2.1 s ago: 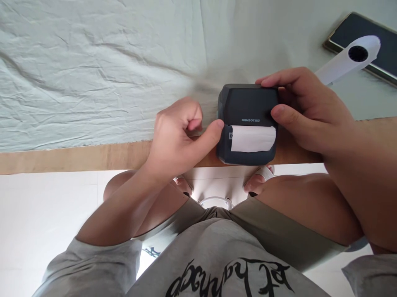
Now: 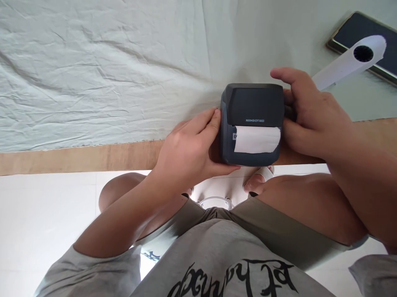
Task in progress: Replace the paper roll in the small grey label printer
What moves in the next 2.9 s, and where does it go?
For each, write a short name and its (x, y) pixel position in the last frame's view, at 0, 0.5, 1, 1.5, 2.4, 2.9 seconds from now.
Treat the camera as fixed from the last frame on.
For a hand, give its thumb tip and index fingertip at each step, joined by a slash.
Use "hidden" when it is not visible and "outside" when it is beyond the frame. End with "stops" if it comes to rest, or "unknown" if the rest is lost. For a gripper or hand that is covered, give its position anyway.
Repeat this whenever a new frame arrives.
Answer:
thicker white paper roll: (257, 139) (257, 139) (257, 139) (254, 118) (255, 117) (359, 65)
left hand: (243, 164)/(235, 113) (238, 149)/(229, 110) (232, 148)/(227, 108) (235, 152)/(227, 108) (226, 144)/(232, 107) (232, 139)/(234, 106)
right hand: (270, 120)/(260, 75) (275, 112)/(264, 84) (273, 97)/(273, 83) (256, 96)/(253, 97) (259, 112)/(253, 93) (318, 79)/(311, 92)

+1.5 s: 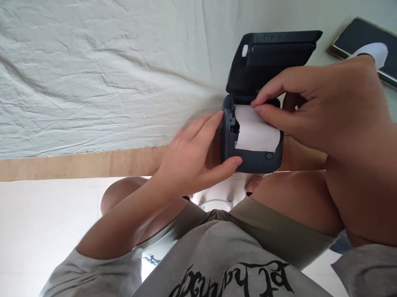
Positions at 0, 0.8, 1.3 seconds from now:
thicker white paper roll: (256, 125) (257, 123) (361, 75)
left hand: (237, 158)/(228, 114) (228, 155)/(234, 114) (235, 152)/(235, 113)
right hand: (257, 103)/(255, 103) (260, 119)/(255, 99) (319, 90)/(313, 99)

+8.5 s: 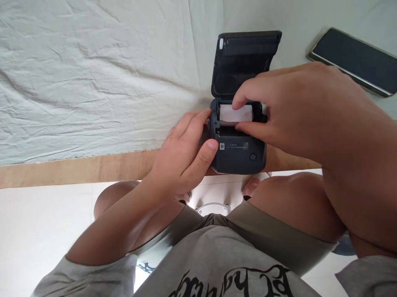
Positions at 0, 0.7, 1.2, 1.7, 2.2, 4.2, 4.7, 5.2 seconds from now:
thin white paper roll: (236, 115) (235, 132) (242, 149) stops
left hand: (222, 142)/(222, 113) (225, 136)/(216, 115) (227, 149)/(214, 114) (228, 148)/(217, 119) (237, 157)/(233, 122) (238, 173)/(217, 118) (234, 173)/(217, 119) (231, 162)/(217, 120)
right hand: (241, 119)/(242, 114) (245, 142)/(243, 154) (275, 100)/(292, 47) unknown

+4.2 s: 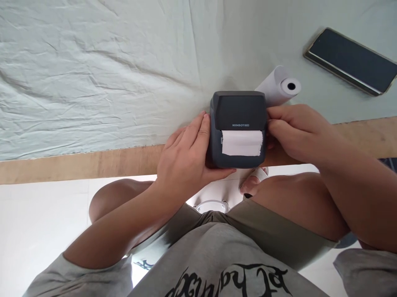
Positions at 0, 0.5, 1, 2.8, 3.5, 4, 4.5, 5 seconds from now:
thicker white paper roll: (279, 89) (279, 89) (279, 89) (279, 89) (279, 89) (283, 90) (278, 102) (277, 102)
thin white paper roll: (242, 143) (242, 143) (242, 143) hidden (323, 81) (338, 72) stops
left hand: (237, 168)/(217, 113) (233, 169)/(217, 115) (231, 156)/(217, 115) (225, 152)/(210, 115) (228, 151)/(211, 115) stops
right hand: (263, 128)/(265, 138) (260, 126)/(261, 138) (260, 123)/(270, 122) unknown

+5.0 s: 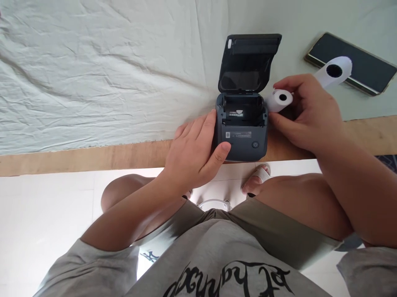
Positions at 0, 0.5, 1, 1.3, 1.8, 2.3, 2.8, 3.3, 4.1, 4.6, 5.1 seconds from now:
thicker white paper roll: (278, 101) (279, 105) (283, 94) (258, 91) (244, 102) (242, 122) (245, 136) stops
left hand: (232, 142)/(218, 111) (234, 144)/(219, 111) (236, 146)/(216, 111) (235, 149)/(216, 111) (231, 149)/(217, 112) (229, 132)/(223, 108) (234, 135)/(226, 100) (233, 139)/(225, 95) (225, 113)/(219, 99) (227, 114)/(221, 113) (225, 119)/(223, 114)
right hand: (267, 115)/(266, 91) (264, 120)/(261, 94) (268, 113)/(273, 72) (260, 99)/(262, 90) (247, 103)/(247, 106) (251, 125)/(256, 137) (272, 95)/(266, 78) (281, 91)/(278, 71) (248, 115)/(236, 95) (252, 112)/(237, 94) (258, 111)/(239, 94)

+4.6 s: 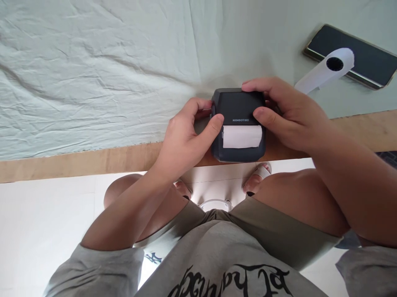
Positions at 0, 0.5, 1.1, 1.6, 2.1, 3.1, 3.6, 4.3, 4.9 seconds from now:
thicker white paper roll: (242, 136) (242, 136) (242, 136) (242, 136) (242, 136) (242, 136) (238, 118) (325, 34) (273, 75)
left hand: (222, 113)/(217, 113) (220, 119)/(219, 114) (245, 167)/(215, 110) (231, 165)/(212, 113) (232, 163)/(217, 115) (218, 143)/(214, 113) (220, 145)/(214, 114) (218, 143)/(213, 113) (217, 142)/(211, 113)
right hand: (248, 111)/(233, 92) (254, 110)/(235, 92) (258, 113)/(237, 91) (265, 107)/(244, 88) (262, 108)/(247, 88) (256, 57)/(249, 54) (230, 120)/(237, 110) (280, 52)/(291, 52) (258, 95)/(258, 66)

